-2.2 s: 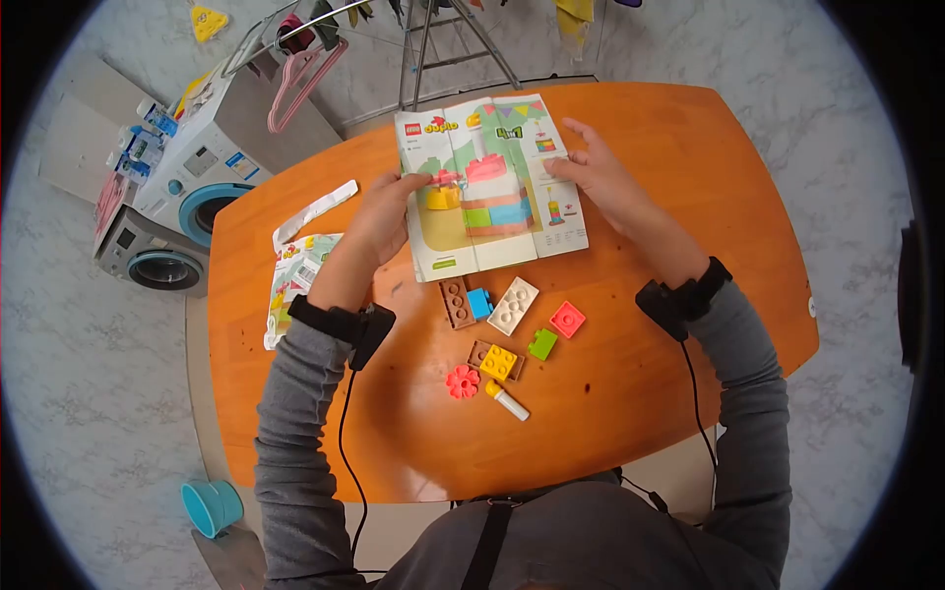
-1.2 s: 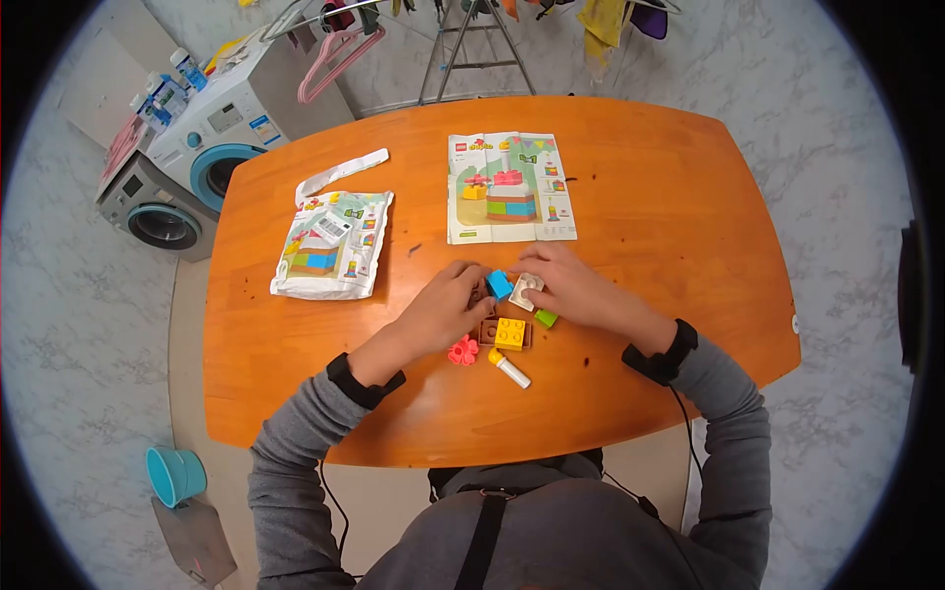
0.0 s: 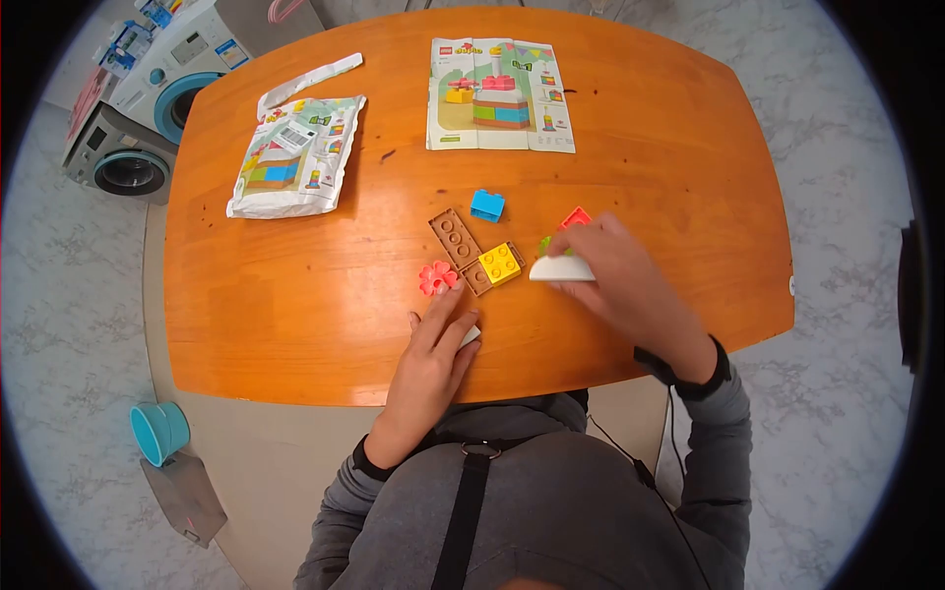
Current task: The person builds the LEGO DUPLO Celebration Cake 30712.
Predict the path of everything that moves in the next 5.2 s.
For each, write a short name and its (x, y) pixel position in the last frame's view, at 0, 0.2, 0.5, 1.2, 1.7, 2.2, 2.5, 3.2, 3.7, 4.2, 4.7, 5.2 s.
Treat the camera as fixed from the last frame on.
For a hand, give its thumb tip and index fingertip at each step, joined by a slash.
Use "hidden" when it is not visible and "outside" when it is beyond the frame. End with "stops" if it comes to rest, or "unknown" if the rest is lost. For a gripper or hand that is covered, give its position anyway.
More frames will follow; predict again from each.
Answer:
white curved brick: (563, 268) (562, 323) (559, 304) (533, 319) (534, 318) (494, 333) (496, 331) (489, 327) stops
blue brick: (487, 205) (487, 205) (487, 205) (487, 205) (487, 205) (487, 205) (487, 205) (487, 205) (487, 205) (482, 220) (518, 295) (528, 307)
yellow brick: (499, 264) (499, 264) (499, 264) (499, 264) (499, 264) (499, 264) (499, 264) (538, 241) (526, 223) stops
coral flower piece: (439, 279) (438, 279) (415, 270) (395, 264) (393, 253) stops
white toy candle with yellow flame: (468, 338) (467, 336) (440, 323) (425, 318) stops
left hand: (475, 343)/(476, 310) (473, 340)/(473, 307) (452, 321)/(447, 282) (435, 315)/(429, 278) (426, 323)/(415, 288) (462, 350)/(460, 314) (498, 359)/(510, 332) (482, 345)/(495, 325) (490, 350)/(485, 309) (483, 341)/(482, 303) (493, 348)/(481, 300) (484, 339)/(479, 301)
right hand: (565, 281)/(563, 254) (562, 332)/(557, 305) (557, 313)/(555, 291) (522, 334)/(523, 305) (546, 341)/(555, 302) (523, 352)/(524, 305) (549, 309)/(543, 261) (535, 260)/(521, 213) (512, 229)/(508, 183) (497, 231)/(487, 191) (523, 306)/(514, 275) (539, 311)/(530, 288)

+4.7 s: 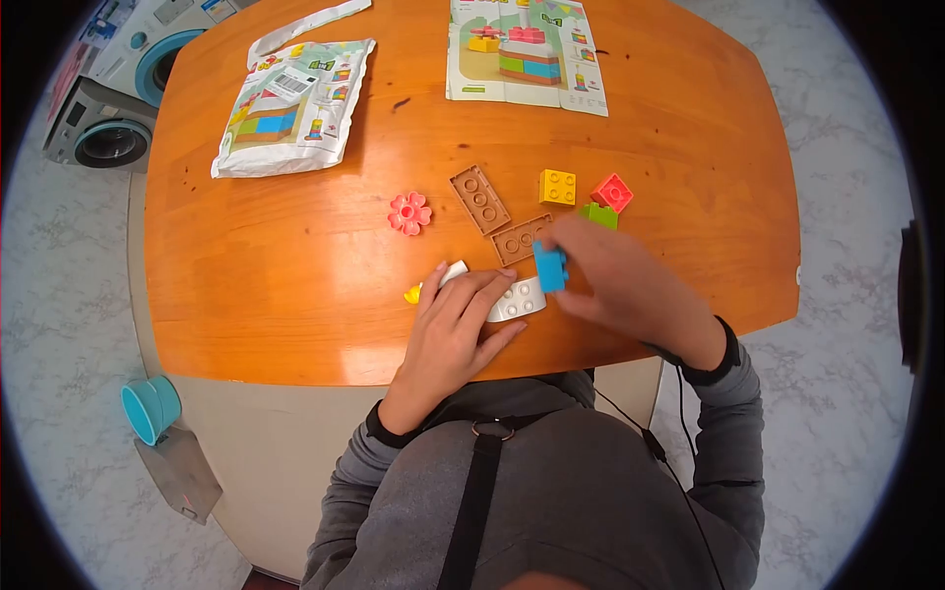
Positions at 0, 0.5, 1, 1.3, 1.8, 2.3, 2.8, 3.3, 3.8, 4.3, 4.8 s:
white curved brick: (515, 299) (512, 292) (465, 263) (464, 260) stops
brown 2x4 plate: (521, 240) (521, 240) (521, 240) (526, 230) (533, 292) (531, 282) (536, 291) (540, 290) (558, 288) (564, 277) (564, 287)
blue brick: (551, 267) (558, 279) (587, 252) (592, 252) (598, 253) (596, 257) (561, 290) (554, 290) (572, 295) stops
green brick: (600, 217) (600, 217) (602, 198) (596, 201) (596, 201) (596, 201) (596, 201) (596, 201) (596, 201) (596, 201) (548, 255)
white toy candle with yellow flame: (440, 280) (440, 280) (404, 273) (393, 275) stops
left hand: (519, 323)/(512, 272) (509, 313)/(508, 272) (459, 284)/(472, 250) (469, 288)/(472, 255) (511, 313)/(508, 276) (506, 308)/(509, 269) (518, 310)/(517, 267) (517, 310)/(519, 268) (482, 311)/(484, 267) (592, 212)/(603, 171) (543, 263)/(563, 236)
right hand: (561, 281)/(555, 247) (572, 285)/(567, 261) (591, 260)/(592, 228) (558, 248)/(553, 233) (568, 307)/(560, 293) (604, 271)/(599, 237) (585, 304)/(571, 280) (578, 305)/(570, 287) (573, 310)/(575, 272) (573, 305)/(585, 267) (575, 307)/(586, 267)

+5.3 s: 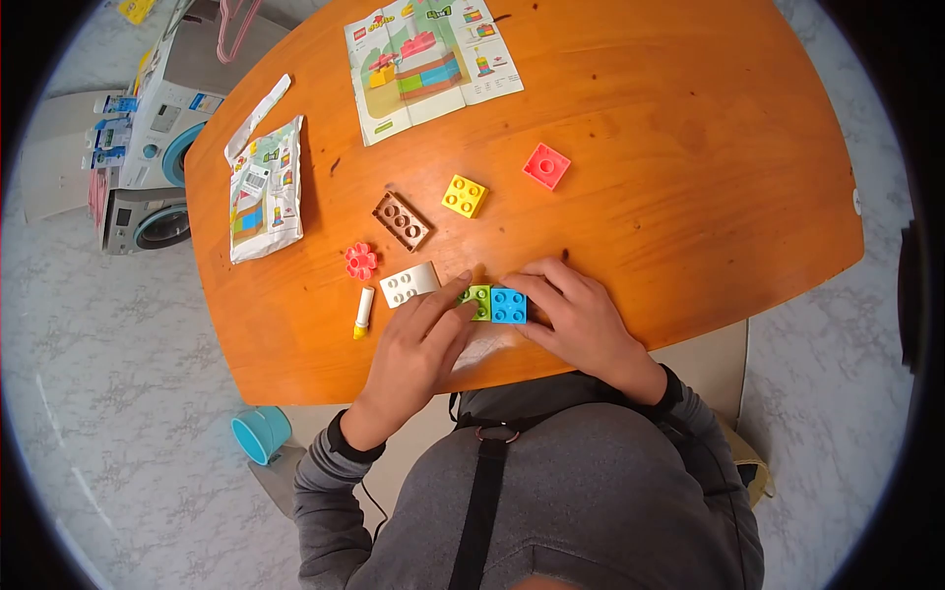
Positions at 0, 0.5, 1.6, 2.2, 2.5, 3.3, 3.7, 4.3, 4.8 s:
white curved brick: (409, 285) (409, 285) (421, 298) (425, 300) (424, 298) (424, 298) (424, 298) hidden hidden
brown 2x4 plate: (402, 220) (402, 220) (402, 220) (402, 220) (401, 218) (478, 292) (497, 297) (491, 308) (492, 307)
left hand: (469, 327)/(466, 306) (459, 319)/(468, 287) (413, 318)/(399, 294) (411, 326)/(404, 299) (374, 290)/(379, 253) (440, 349)/(435, 300) (460, 333)/(461, 292) (449, 333)/(448, 302) (453, 327)/(448, 296)
right hand: (525, 317)/(512, 279) (523, 318)/(511, 280) (514, 314)/(512, 271) (515, 317)/(518, 284) (514, 320)/(518, 287) (502, 328)/(511, 272) stops

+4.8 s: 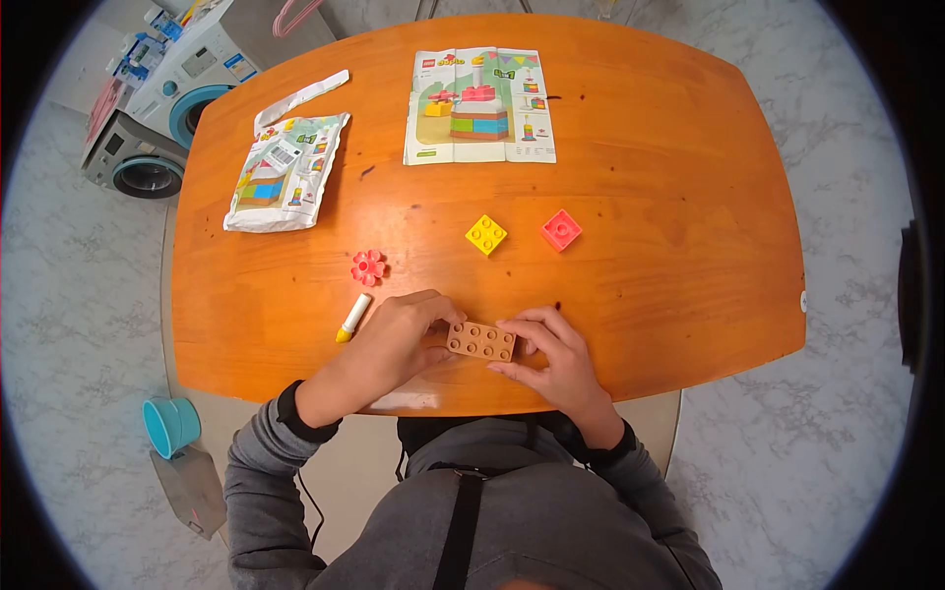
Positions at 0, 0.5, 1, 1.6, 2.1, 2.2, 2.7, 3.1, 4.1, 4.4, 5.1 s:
white curved brick: hidden (414, 317) (485, 337) (490, 337) (478, 336) (479, 337) (472, 263) (469, 261) (463, 258) (460, 262) (450, 267)
coral square brick: (561, 229) (561, 229) (561, 229) (561, 229) (561, 229) (561, 229) (535, 207) (477, 257) (479, 249) (472, 250) (463, 262)
left hand: (451, 347)/(456, 316) (393, 334)/(403, 292) (451, 353)/(473, 314) (453, 351)/(476, 313) (460, 361)/(460, 320) (454, 359)/(455, 322) (442, 286)/(444, 248) (446, 290)/(445, 244) (448, 292)/(442, 245) (447, 292)/(437, 249) (446, 292)/(439, 242)
right hand: (496, 360)/(506, 322) (501, 353)/(508, 306) (496, 359)/(515, 298) (501, 357)/(505, 314) (548, 314)/(556, 266) (559, 274)/(569, 226) (534, 204)/(525, 215) (468, 243)/(488, 279) (457, 260)/(486, 242) (455, 266)/(481, 250) (441, 283)/(480, 262)

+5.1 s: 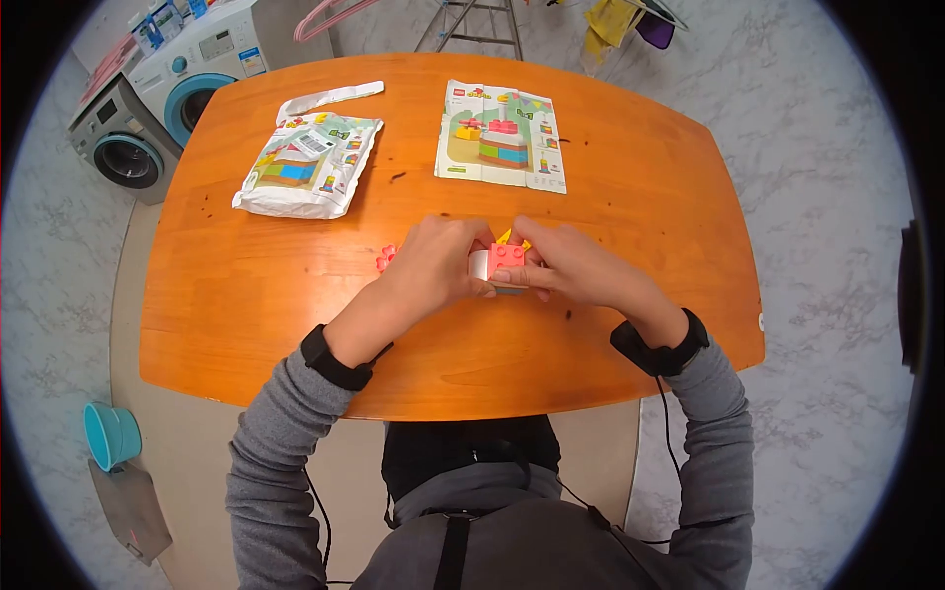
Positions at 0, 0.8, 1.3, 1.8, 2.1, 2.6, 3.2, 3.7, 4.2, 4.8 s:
white curved brick: (486, 267) (482, 268) (483, 279) (487, 280) (487, 274) (487, 263) (531, 253) (557, 258) (555, 258) (544, 247)
blue brick: (512, 293) (515, 292) (522, 294) (522, 292) (521, 291) (521, 289) (561, 276) stops
green brick: hidden (489, 290) (498, 295) (498, 292) (498, 292) (495, 286) (537, 276) stops
coral square brick: (506, 260) (501, 258) (505, 258) (508, 258) (510, 257) (500, 253) (551, 242) (558, 242) stops
coral flower piece: (387, 258) (387, 258) (387, 258) (387, 258) (387, 258) (387, 258) (405, 264) stops
white toy candle with yellow flame: hidden (383, 269) (506, 248) (506, 241) (506, 236) (506, 230) (564, 222) (576, 228) (575, 227) (577, 217)
left hand: (484, 288)/(483, 241) (380, 285)/(369, 271) (516, 255)/(517, 241) (541, 233)/(545, 224) (527, 238)/(532, 229) (455, 271)/(435, 215) (408, 281)/(409, 234) (571, 271)/(559, 226) (565, 259)/(554, 231) (499, 245)/(494, 187)
right hand: (498, 270)/(525, 259) (502, 276)/(535, 251) (507, 273)/(522, 250) (507, 275)/(518, 258) (503, 274)/(516, 253) (514, 275)/(527, 243) (565, 261)/(570, 227) (609, 225)/(601, 207) (602, 222)/(605, 208) (575, 252)/(580, 229)

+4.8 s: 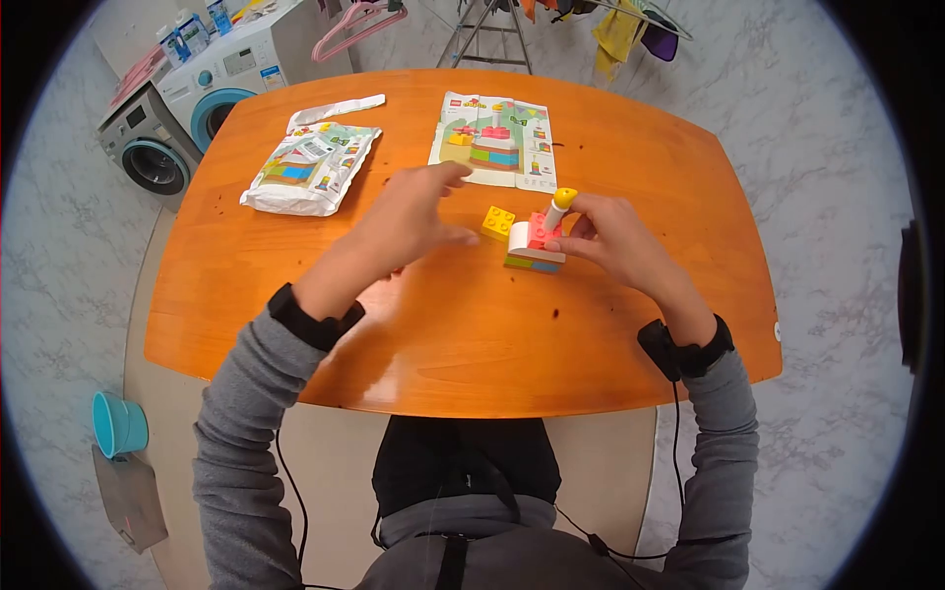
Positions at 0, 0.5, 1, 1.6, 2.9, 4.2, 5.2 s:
white curved brick: (529, 243) (585, 219) (589, 217) (589, 217) (589, 217) (589, 217) (527, 215)
blue brick: (545, 267) (596, 240) hidden hidden hidden (602, 237) hidden
green brick: (518, 261) (571, 232) hidden hidden hidden (574, 232) (517, 234)
yellow brick: (498, 223) (498, 223) (486, 235) (481, 246) (480, 262) hidden (407, 217)
coral square brick: (545, 232) (602, 209) (604, 211) (604, 211) (604, 211) (604, 211) (543, 207)
coral flower piece: (385, 251) (386, 251) (431, 197) (479, 213) (494, 241) (491, 244) (398, 201)
white toy candle with yellow flame: (558, 208) (619, 188) (621, 189) (621, 189) (621, 189) (621, 189) (555, 182)
left hand: (472, 233)/(468, 177) (387, 271)/(389, 241) (427, 215)/(440, 195) (469, 224)/(478, 202) (474, 255)/(490, 233) (475, 261)/(485, 239) (400, 213)/(389, 193)
right hand: (551, 239)/(559, 218) (606, 233)/(625, 221) (486, 238)/(489, 222) (482, 228)/(480, 213) (492, 269)/(489, 224) (488, 264)/(485, 228) (544, 231)/(555, 199)

